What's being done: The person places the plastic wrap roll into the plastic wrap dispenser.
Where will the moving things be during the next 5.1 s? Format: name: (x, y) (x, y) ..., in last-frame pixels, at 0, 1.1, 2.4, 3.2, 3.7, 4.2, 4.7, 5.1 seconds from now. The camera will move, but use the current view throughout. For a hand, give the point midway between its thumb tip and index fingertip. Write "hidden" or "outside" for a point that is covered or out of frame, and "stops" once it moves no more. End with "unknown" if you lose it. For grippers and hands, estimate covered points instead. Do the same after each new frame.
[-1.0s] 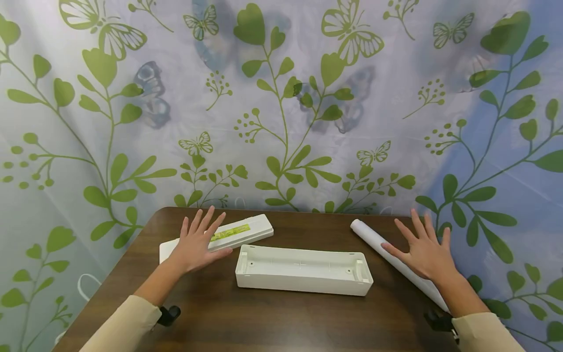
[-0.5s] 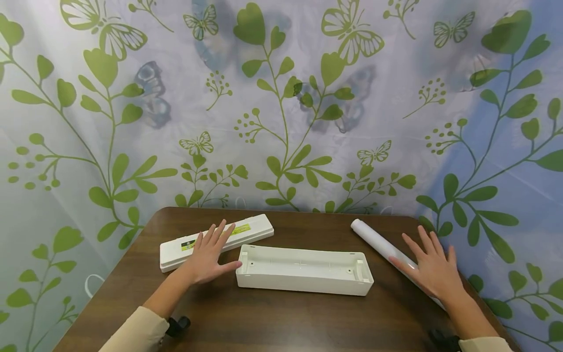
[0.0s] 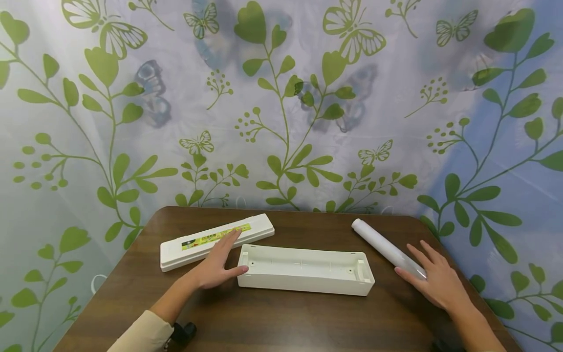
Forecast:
white plastic wrap roll: (402, 262) (402, 262) (402, 263) (402, 263) (402, 263) (399, 262) (395, 260) (391, 257)
left hand: (247, 249) (252, 258) (251, 260) stops
right hand: (409, 258) (422, 270) (421, 274) (419, 273) (419, 274) (416, 272) (413, 269) (410, 268)

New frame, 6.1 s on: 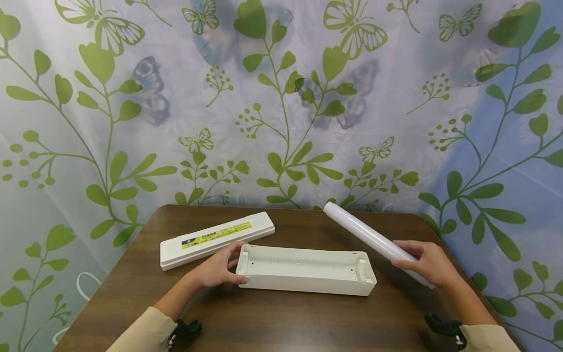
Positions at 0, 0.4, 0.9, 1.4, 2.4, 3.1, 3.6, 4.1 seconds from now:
white plastic wrap roll: (378, 244) (372, 241) (365, 238) (354, 237) (333, 237) (319, 241) (308, 245) (301, 249)
left hand: (252, 264) (253, 265) (253, 265) (252, 265) (249, 256) (248, 252) stops
right hand: (398, 253) (393, 249) (387, 247) (376, 247) (355, 247) (343, 249) (335, 251) (328, 255)

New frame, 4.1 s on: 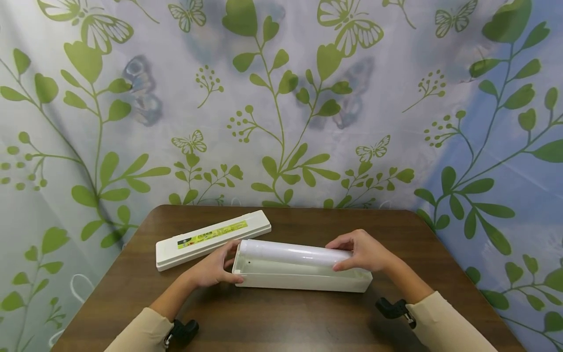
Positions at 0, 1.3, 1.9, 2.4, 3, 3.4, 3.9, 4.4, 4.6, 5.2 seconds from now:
white plastic wrap roll: (305, 256) (303, 266) stops
right hand: (334, 261) (328, 269) (328, 269) (329, 268) (329, 268) (329, 268) (335, 263) (349, 258) (357, 256) (372, 258)

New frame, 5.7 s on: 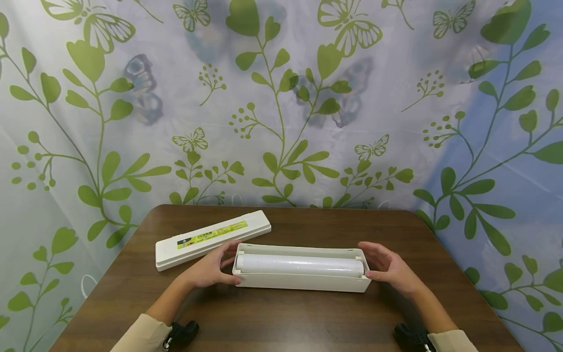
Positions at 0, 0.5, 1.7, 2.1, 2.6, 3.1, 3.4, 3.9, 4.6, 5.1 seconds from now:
left hand: (244, 261) (236, 261) (193, 246) (182, 244) (173, 245) (172, 250) stops

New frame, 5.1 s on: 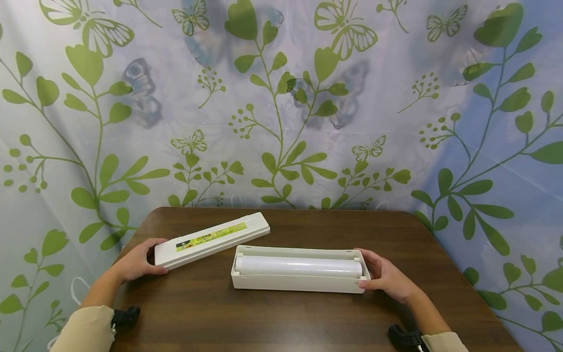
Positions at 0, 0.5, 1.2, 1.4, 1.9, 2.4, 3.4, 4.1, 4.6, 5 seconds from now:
white dispenser lid with yellow-green label: (213, 240) (213, 239) (216, 240) (216, 240) (218, 238) (220, 233) (238, 230) (255, 233) (265, 237) (273, 242)
left hand: (171, 256) (171, 256) (173, 258) (175, 256) (177, 254) (179, 252) (194, 250) (206, 251) (214, 253) (220, 256)
right hand: (360, 267) (361, 268) (361, 268) (360, 268) (361, 268) (360, 267) (362, 267) (362, 259) (356, 248) (352, 243)

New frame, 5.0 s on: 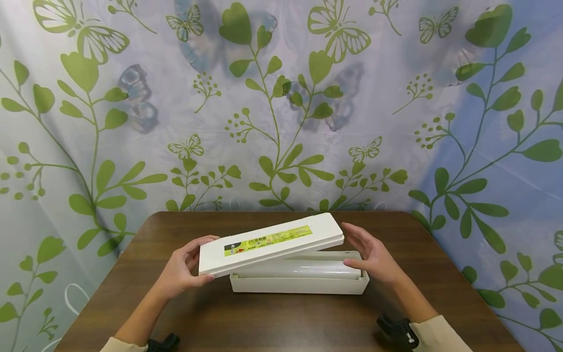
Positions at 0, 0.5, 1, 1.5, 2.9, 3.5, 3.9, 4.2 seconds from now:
white dispenser lid with yellow-green label: (271, 244) (280, 252) (282, 259) (282, 260) (295, 254) stops
left hand: (218, 260) (225, 264) (227, 266) (227, 265) (242, 255) (247, 253) stops
right hand: (350, 244) (347, 243) (343, 250) (342, 255) (353, 255) stops

